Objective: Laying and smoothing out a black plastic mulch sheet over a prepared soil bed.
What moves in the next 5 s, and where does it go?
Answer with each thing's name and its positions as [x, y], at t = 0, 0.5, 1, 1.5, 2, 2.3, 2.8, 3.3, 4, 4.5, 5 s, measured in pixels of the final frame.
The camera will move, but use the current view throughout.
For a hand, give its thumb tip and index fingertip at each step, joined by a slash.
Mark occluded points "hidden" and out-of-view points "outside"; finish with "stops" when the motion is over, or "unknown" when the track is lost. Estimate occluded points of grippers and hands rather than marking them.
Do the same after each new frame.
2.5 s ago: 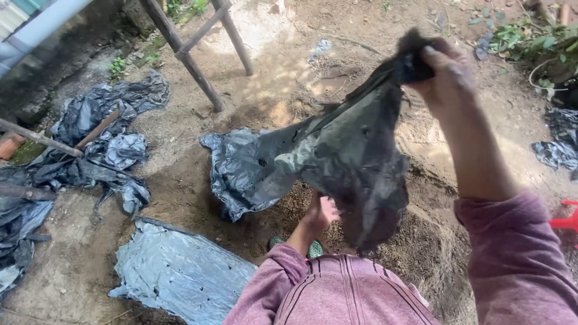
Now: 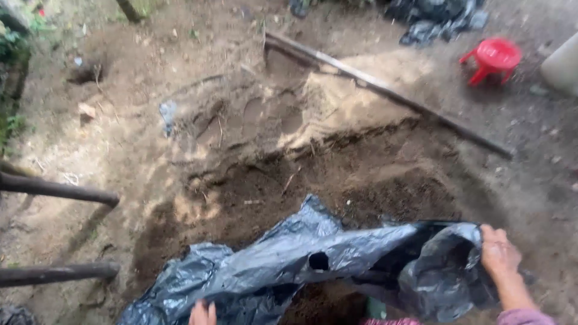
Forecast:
black plastic mulch sheet with holes: [312, 266] [320, 259] [342, 233] [339, 226] [343, 213] [340, 209] [337, 207] [335, 207] [338, 217] [337, 218] [335, 221]
left hand: [215, 292]/[203, 287] [249, 239]/[243, 229] [286, 247]/[278, 233] [258, 201]/[257, 199] [301, 214]/[295, 196] [325, 233]/[318, 219] [335, 256]/[326, 243] [324, 260]/[318, 248] [315, 260]/[312, 257] [317, 262]/[314, 264] [307, 267]/[308, 264]
right hand: [490, 240]/[483, 228] [474, 220]/[473, 216] [474, 192]/[491, 179] [468, 170]/[468, 165] [449, 183]/[458, 180] [417, 176]/[427, 181] [423, 182]/[428, 177] [446, 239]/[446, 242] [483, 237]/[484, 247] [444, 238]/[442, 238] [477, 241]/[480, 248]

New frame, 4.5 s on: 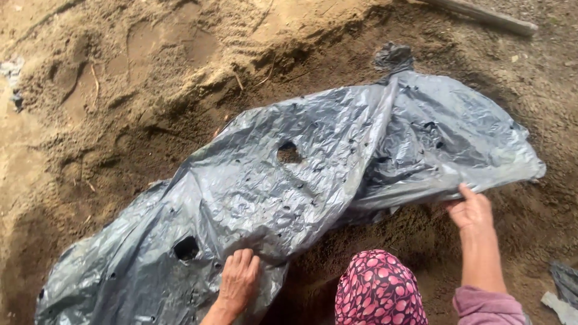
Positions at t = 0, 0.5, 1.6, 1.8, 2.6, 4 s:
black plastic mulch sheet with holes: [284, 185] [287, 190] [290, 194] [291, 195] [299, 201] [310, 196]
left hand: [259, 266]/[254, 269] [246, 274]/[246, 271] [226, 251]/[222, 240] [239, 238]/[234, 225] [321, 169]/[320, 149] [305, 166]/[304, 154]
right hand: [461, 185]/[458, 184] [508, 178]/[513, 187] [380, 107]/[380, 107] [379, 114]/[382, 117] [319, 115]/[325, 111] [340, 121]/[331, 115]

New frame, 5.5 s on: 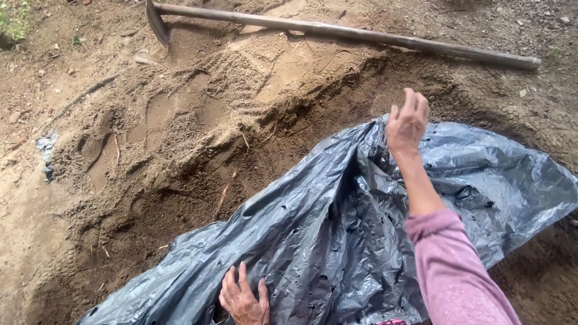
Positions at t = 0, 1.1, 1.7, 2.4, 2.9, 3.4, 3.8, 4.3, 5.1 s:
black plastic mulch sheet with holes: [316, 248] [316, 249] [303, 261] [284, 284] [262, 309] [268, 300] [272, 300] outside [297, 284]
left hand: [262, 278]/[242, 265] [244, 281]/[223, 268] [124, 314]/[99, 302] outside outside outside outside outside [242, 313]/[229, 280]
right hand: [396, 109]/[400, 95] [404, 144]/[412, 125] [360, 186]/[365, 166] outside outside outside outside outside [420, 241]/[438, 235]

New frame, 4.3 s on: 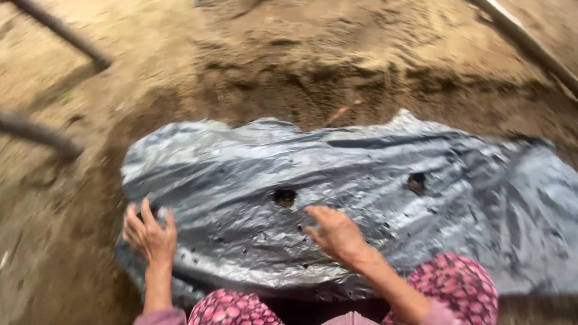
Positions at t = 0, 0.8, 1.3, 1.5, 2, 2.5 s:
black plastic mulch sheet with holes: [361, 212] [394, 204] [416, 204] stops
left hand: [168, 212]/[145, 202] [350, 196]/[357, 167] [421, 211]/[427, 181] [419, 224]/[428, 197] [382, 207]/[378, 181] [378, 208]/[375, 185]
right hand: [312, 229]/[311, 206] [501, 235]/[518, 239] [522, 202]/[527, 210] [501, 144]/[509, 149] [530, 144]/[552, 147] [496, 125]/[500, 128]

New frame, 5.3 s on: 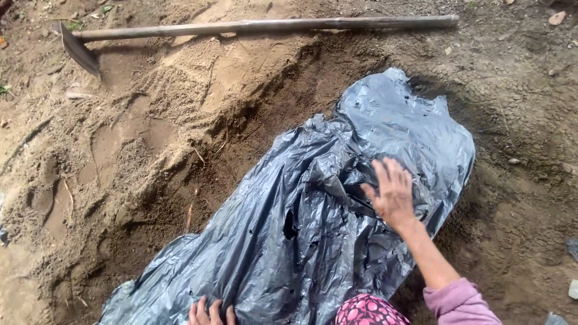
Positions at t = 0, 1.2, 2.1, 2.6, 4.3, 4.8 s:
black plastic mulch sheet with holes: [294, 235] [277, 256] [271, 283] [260, 286] [271, 253] [269, 250]
left hand: [229, 305]/[217, 301] outside outside outside unknown
right hand: [362, 184]/[373, 161] [328, 140]/[335, 129] [420, 207]/[429, 196] [432, 209]/[440, 199] [316, 126]/[322, 127] [316, 126]/[324, 121]

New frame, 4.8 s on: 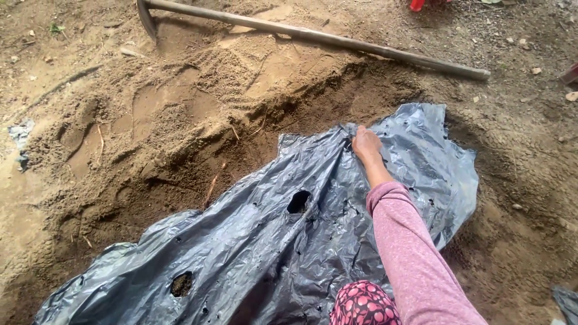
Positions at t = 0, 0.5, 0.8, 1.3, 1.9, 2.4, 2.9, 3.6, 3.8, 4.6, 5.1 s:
black plastic mulch sheet with holes: [280, 239] [282, 237] [284, 237] [286, 238] [285, 234] [282, 229] [289, 227] [293, 223] [296, 222] [307, 215] [307, 215]
right hand: [352, 136]/[360, 134] [360, 126]/[368, 117] [360, 134]/[371, 123] [292, 183]/[295, 166] [290, 180]/[295, 161] [281, 157]/[284, 158] [270, 161]/[281, 156] [317, 154]/[325, 141] [338, 150]/[348, 135] [395, 168]/[410, 156] [378, 176]/[393, 163]

